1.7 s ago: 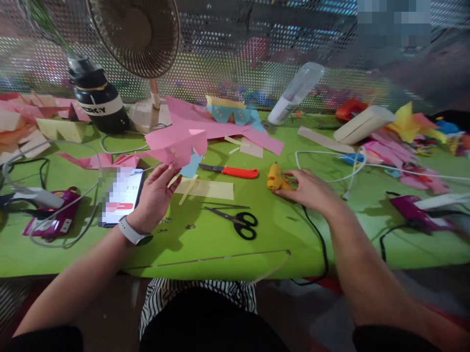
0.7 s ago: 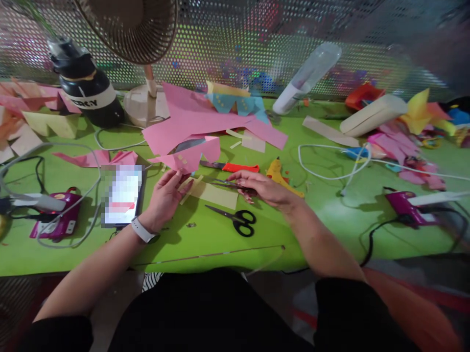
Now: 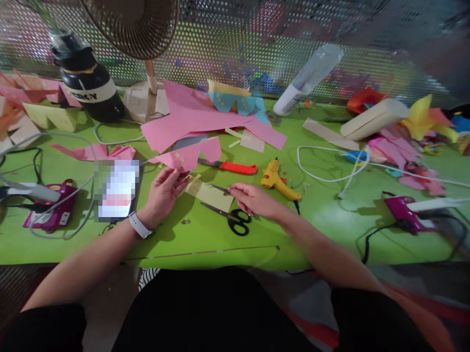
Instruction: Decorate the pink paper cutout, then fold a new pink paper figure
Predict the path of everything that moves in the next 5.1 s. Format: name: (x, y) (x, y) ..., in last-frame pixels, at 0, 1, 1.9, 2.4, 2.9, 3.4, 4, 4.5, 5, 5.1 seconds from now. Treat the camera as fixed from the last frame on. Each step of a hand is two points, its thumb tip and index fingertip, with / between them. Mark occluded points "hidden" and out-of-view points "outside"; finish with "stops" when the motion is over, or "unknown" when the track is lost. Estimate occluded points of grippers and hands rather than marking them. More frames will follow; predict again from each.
metal tweezers: (224, 191) (216, 192) (216, 192) (215, 190) (214, 191) (215, 192) (217, 192) (209, 176) stops
tiny yellow paper square: hidden hidden hidden hidden hidden (198, 186) (199, 185) (192, 168) stops
right hand: (228, 192)/(229, 198) (224, 202)/(222, 199) (224, 198)/(220, 198) (221, 197)/(221, 196) (221, 196)/(222, 198) (221, 198)/(222, 197) (221, 198)/(222, 201) (215, 186)/(216, 188) stops

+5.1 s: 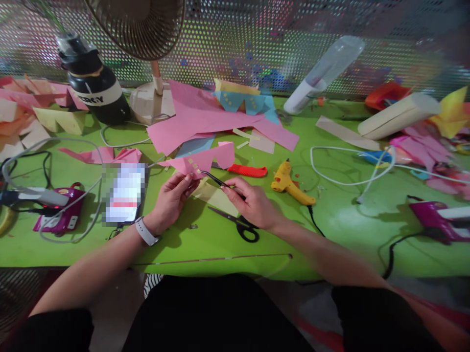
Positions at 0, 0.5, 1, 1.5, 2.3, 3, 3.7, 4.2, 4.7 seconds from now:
pink paper glasses cutout: (201, 159) (202, 161) (202, 161) (202, 161) (202, 161) (204, 161) (202, 166) (201, 167) (218, 180)
metal tweezers: (220, 182) (218, 183) (220, 184) (220, 183) (217, 183) (217, 186) (213, 190) (223, 175) (233, 177)
left hand: (193, 177)/(191, 176) (191, 176)/(189, 177) (192, 177)/(189, 177) (192, 179)/(189, 177) (192, 179)/(190, 178) (193, 179)/(190, 179) (196, 182)/(191, 175) (196, 182)/(191, 173) (210, 194)/(207, 185)

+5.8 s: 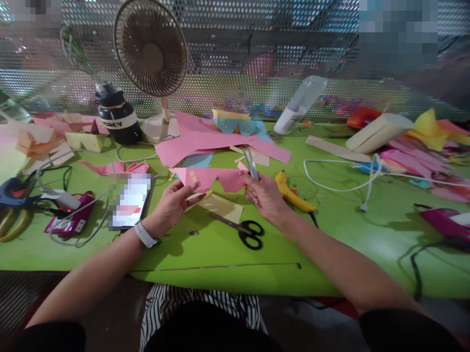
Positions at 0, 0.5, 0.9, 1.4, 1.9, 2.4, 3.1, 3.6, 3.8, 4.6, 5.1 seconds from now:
pink paper glasses cutout: (211, 178) (208, 179) (192, 181) (184, 180) (181, 177) (180, 177) (183, 180) stops
yellow hot glue gun: (288, 192) (288, 192) (288, 192) (288, 192) (288, 192) (288, 192) (286, 191) (279, 169) (240, 194) (229, 201) (228, 201)
metal tweezers: (251, 164) (239, 173) (221, 173) (233, 173) (233, 184) (224, 186) stops
tiny yellow paper square: hidden hidden (174, 186) (165, 185) (162, 182) (162, 183) (164, 184) (164, 185) (165, 185) stops
left hand: (198, 183)/(195, 182) (187, 177)/(190, 177) (206, 192)/(203, 181) (199, 186)/(193, 181) (194, 181)/(187, 177) (194, 181)/(187, 178) (196, 183)/(189, 180) (195, 182)/(189, 181) (196, 183)/(191, 179) (197, 187)/(193, 184) (198, 187)/(195, 184)
right hand: (239, 175)/(244, 180) (235, 182)/(240, 188) (217, 181)/(223, 187) (231, 180)/(233, 184) (232, 193)/(231, 190) (301, 202)/(306, 198) (291, 199)/(293, 192) (265, 185)/(265, 185) (227, 208)/(237, 210) (219, 210)/(235, 213) (219, 211)/(235, 214)

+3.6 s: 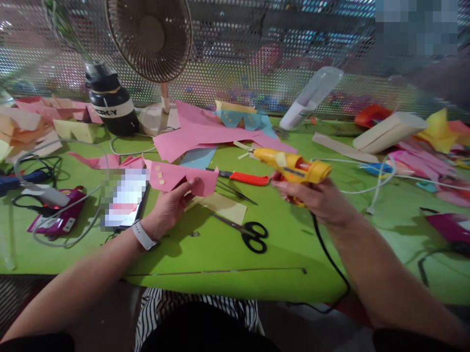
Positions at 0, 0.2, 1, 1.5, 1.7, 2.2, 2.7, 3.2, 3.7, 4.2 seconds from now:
yellow hot glue gun: (292, 168) (247, 194) (233, 199) (232, 199) (232, 199) (231, 199) (232, 199) (240, 199) (275, 190) (274, 183)
left hand: (196, 180)/(190, 178) (197, 181)/(192, 176) (199, 185)/(194, 182) (199, 185)/(197, 182) (199, 186)/(196, 181) (199, 186)/(197, 182) (199, 185)/(197, 181) (197, 184)/(192, 179) (192, 178)/(182, 173) (191, 178)/(183, 174)
right hand: (274, 185)/(273, 185) (232, 210)/(243, 212) (223, 212)/(240, 216) (223, 213)/(240, 216) (224, 214)/(240, 217) (226, 215)/(241, 217) (225, 215)/(239, 216) (232, 213)/(245, 215) (278, 200)/(281, 192) (240, 195)/(241, 192)

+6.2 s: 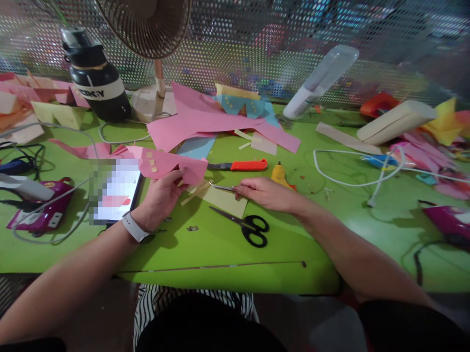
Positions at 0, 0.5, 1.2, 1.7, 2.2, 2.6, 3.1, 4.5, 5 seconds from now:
pink paper glasses cutout: (172, 164) (166, 161) (175, 165) (175, 165) (176, 165) (176, 165) (177, 165) (186, 171) (186, 171)
metal tweezers: (228, 189) (229, 178) (224, 188) (224, 185) (226, 188) (225, 189) (225, 188) (225, 181) (233, 177)
tiny yellow paper square: (154, 169) (147, 167) (156, 168) (156, 169) (157, 168) (157, 169) (157, 168) (165, 173) (165, 175)
tiny yellow paper square: hidden hidden hidden hidden hidden hidden (207, 189) (202, 175) (203, 173)
left hand: (186, 170)/(178, 164) (182, 165)/(172, 159) (188, 169)/(181, 164) (188, 169)/(181, 164) (188, 169)/(181, 164) (188, 169)/(181, 164) (188, 169)/(182, 165) (200, 177)/(194, 174) (200, 178)/(193, 173)
right hand: (234, 187)/(236, 199) (236, 179)/(243, 189) (232, 189)/(236, 197) (231, 189)/(233, 193) (231, 192)/(233, 194) (232, 193)/(236, 195) (233, 192)/(237, 195) (236, 191)/(238, 194) (239, 188)/(235, 187)

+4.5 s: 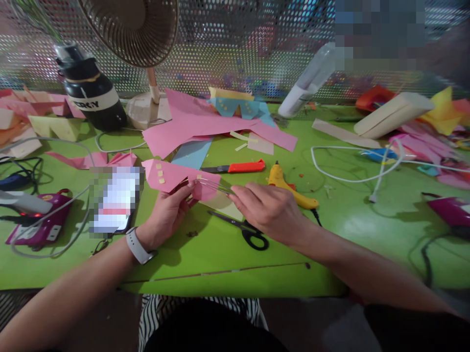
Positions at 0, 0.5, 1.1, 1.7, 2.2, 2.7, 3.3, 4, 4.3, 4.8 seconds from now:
pink paper glasses cutout: (182, 177) (182, 178) (183, 178) (184, 178) (185, 179) (186, 179) (190, 184) (194, 180) (182, 175) (179, 172)
metal tweezers: (220, 188) (227, 183) (227, 184) (227, 184) (227, 184) (228, 185) (234, 176) (237, 175) (237, 176) (242, 182)
tiny yellow paper square: (162, 181) (161, 183) (162, 184) (162, 183) (164, 183) (164, 183) (168, 187) (172, 179) (158, 176) (156, 175)
tiny yellow paper square: (199, 180) (199, 178) (200, 180) (201, 180) (202, 180) (202, 181) (208, 189) (212, 184) (195, 171) (192, 167)
left hand: (196, 183)/(190, 180) (197, 183)/(190, 179) (200, 185)/(192, 177) (200, 185)/(193, 179) (201, 186)/(194, 180) (203, 187)/(195, 181) (209, 193)/(201, 181) (209, 194)/(205, 186) (199, 185)/(193, 177) (196, 181)/(189, 175)
right hand: (233, 195)/(236, 198) (237, 192)/(233, 191) (236, 191)/(235, 194) (237, 191)/(236, 194) (237, 191)/(236, 194) (237, 192)/(235, 193) (221, 195)/(227, 196) (223, 194)/(231, 196) (235, 183)/(234, 182) (290, 193)/(291, 189)

